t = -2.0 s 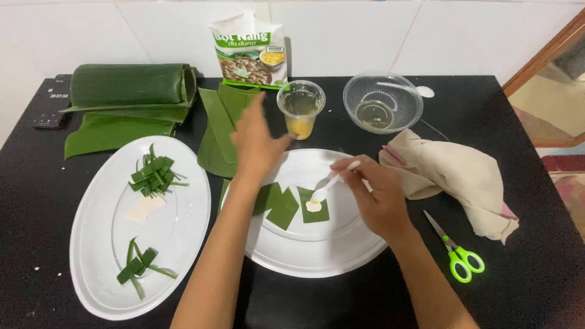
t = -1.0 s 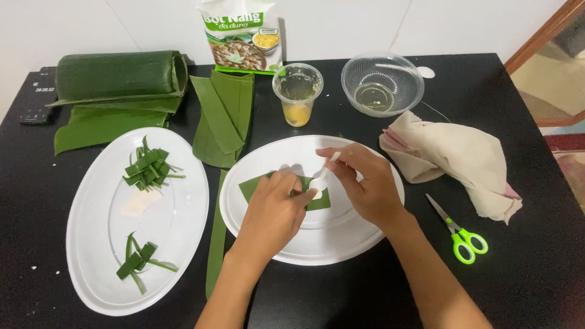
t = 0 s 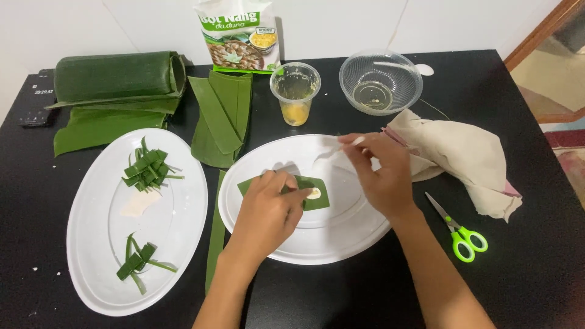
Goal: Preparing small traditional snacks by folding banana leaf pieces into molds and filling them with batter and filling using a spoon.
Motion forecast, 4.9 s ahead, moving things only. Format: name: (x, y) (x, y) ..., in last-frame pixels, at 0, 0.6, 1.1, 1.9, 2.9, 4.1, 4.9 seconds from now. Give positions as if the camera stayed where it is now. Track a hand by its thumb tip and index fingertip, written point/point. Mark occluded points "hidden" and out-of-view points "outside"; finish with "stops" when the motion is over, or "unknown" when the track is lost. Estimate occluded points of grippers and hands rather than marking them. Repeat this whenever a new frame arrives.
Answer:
white plastic spoon: (338, 149) (351, 144) (342, 156) hidden hidden hidden hidden
banana leaf square with dough and filling: (314, 194) (322, 196) (322, 196) (325, 172) stops
left hand: (296, 202)/(308, 196) (302, 183)/(303, 164) (303, 194)/(305, 180) (317, 178)/(323, 173) (311, 174)/(321, 176) (303, 163)/(317, 171) (312, 166)/(323, 169)
right hand: (347, 146)/(341, 145) (360, 141)/(366, 133) (351, 157)/(357, 148) (336, 159)/(332, 155) (326, 161)/(323, 147) (325, 171)/(320, 168) (328, 164)/(326, 160)

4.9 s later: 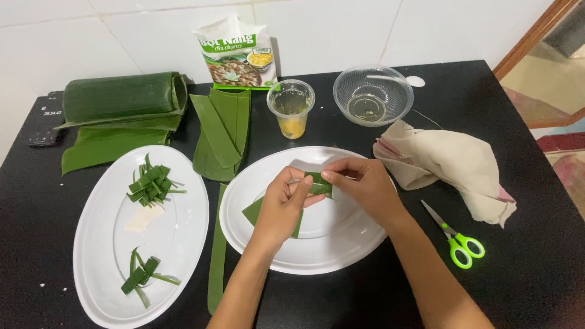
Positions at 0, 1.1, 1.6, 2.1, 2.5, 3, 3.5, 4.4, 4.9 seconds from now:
banana leaf square with dough and filling: (317, 184) (318, 196) (312, 175) (306, 178) (306, 175) (309, 176) (317, 182) (308, 183) (240, 160)
left hand: (308, 177)/(319, 180) (317, 203)/(311, 187) (318, 187)/(311, 183) (311, 183)/(312, 177) (301, 180)/(312, 171) (311, 177)/(312, 170) (310, 180)/(311, 179) (307, 182)/(294, 174) (249, 162)/(242, 145)
right hand: (323, 175)/(322, 171) (316, 187)/(312, 180) (318, 177)/(315, 170) (317, 178)/(312, 172) (318, 180)/(311, 177) (320, 171)/(316, 166) (323, 176)/(320, 179) (315, 177)/(313, 178) (278, 243)/(275, 242)

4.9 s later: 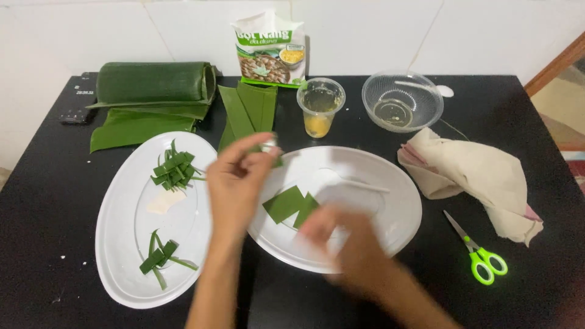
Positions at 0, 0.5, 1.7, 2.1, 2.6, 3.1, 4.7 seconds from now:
banana leaf square with dough and filling: (271, 154) (207, 188) hidden hidden (316, 169) (325, 174) hidden
long wide banana leaf strip: hidden hidden (345, 236) (325, 223) (320, 245) (338, 248) hidden
left hand: (281, 157)/(276, 139) (213, 189)/(215, 174) (314, 162)/(318, 166) (336, 183)/(344, 185) (322, 179)/(324, 177) (335, 187)/(336, 181) (164, 266)/(149, 279)

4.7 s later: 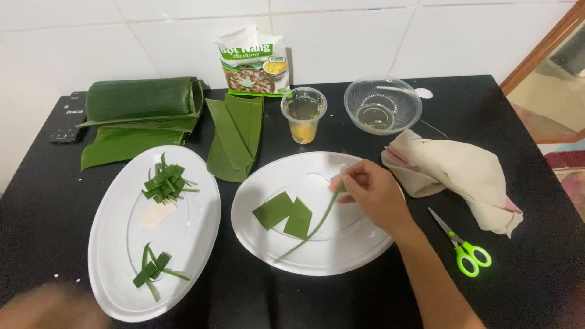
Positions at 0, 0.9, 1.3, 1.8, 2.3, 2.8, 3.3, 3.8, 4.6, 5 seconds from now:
banana leaf square with dough and filling: hidden (319, 191) (330, 206) (336, 210) (339, 211) (339, 213) (303, 179) (295, 170) (315, 187) (323, 199)
thin banana leaf tie: (320, 224) (331, 217) (327, 214) (329, 216) (332, 215) (334, 216) (307, 188) (303, 192) (306, 207) (316, 205)
left hand: (153, 276)/(138, 289) (315, 195)/(323, 185) (327, 204)/(329, 198) (331, 210)/(331, 205) (333, 212)/(334, 210) (336, 214)/(335, 215) (301, 179)/(303, 182) (290, 172)/(294, 176) (308, 185)/(313, 187) (318, 199)/(316, 202)
right hand: (340, 177)/(337, 176) (340, 179)/(336, 168) (337, 173)/(336, 165) (340, 168)/(339, 163) (346, 163)/(346, 155) (347, 165)/(346, 156) (320, 207)/(315, 198) (307, 210)/(307, 198) (318, 197)/(316, 194) (332, 177)/(326, 172)

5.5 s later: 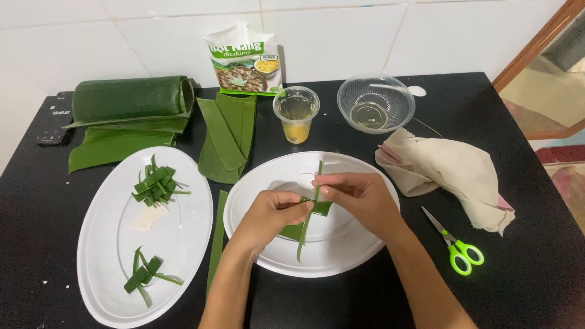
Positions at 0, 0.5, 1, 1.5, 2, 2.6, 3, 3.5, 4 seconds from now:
banana leaf square with dough and filling: (316, 206) (314, 204) (316, 195) (320, 205) (322, 211) (327, 217) stops
thin banana leaf tie: (310, 210) (311, 205) (320, 191) (325, 200) (321, 206) (326, 201) (324, 203) (323, 202) (319, 202)
left hand: (314, 210)/(310, 208) (316, 205)/(317, 207) (314, 203)/(314, 204) (316, 212)/(315, 213) (316, 209)/(312, 211) (320, 207)/(319, 208) (322, 205)/(321, 204) (324, 206)/(327, 213) (318, 202)/(319, 215)
right hand: (321, 190)/(316, 175) (315, 203)/(314, 197) (317, 196)/(321, 198) (321, 204)/(324, 203) (323, 207)/(329, 210) (331, 209)/(327, 208) (330, 210)/(327, 208) (330, 209)/(330, 199) (332, 212)/(327, 211)

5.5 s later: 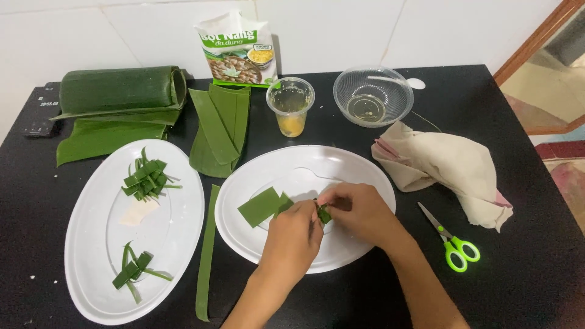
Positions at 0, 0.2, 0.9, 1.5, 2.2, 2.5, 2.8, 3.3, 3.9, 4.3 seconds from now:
banana leaf square with dough and filling: (323, 213) (322, 213) (324, 211) (322, 212) (307, 187) (305, 187) (303, 187) (300, 187) (304, 187) (307, 188)
thin banana leaf tie: (318, 207) (317, 207) (320, 209) (318, 209) (299, 184) (296, 184) (292, 186) (281, 188) (282, 186) (287, 193)
left hand: (313, 220)/(311, 229) (313, 221)/(311, 229) (314, 219)/(312, 225) (307, 219)/(304, 224) (284, 182)/(288, 189) (282, 183)/(283, 188) (278, 186)/(280, 187) (294, 187)/(279, 186) (299, 184)/(279, 180) (307, 191)/(281, 179)
right hand: (328, 209)/(318, 209) (327, 209)/(319, 209) (327, 209)/(318, 213) (333, 198)/(326, 196) (330, 192)/(319, 184) (334, 192)/(308, 188) (332, 194)/(304, 191) (330, 196)/(299, 192) (310, 191)/(307, 195) (309, 190)/(309, 198)

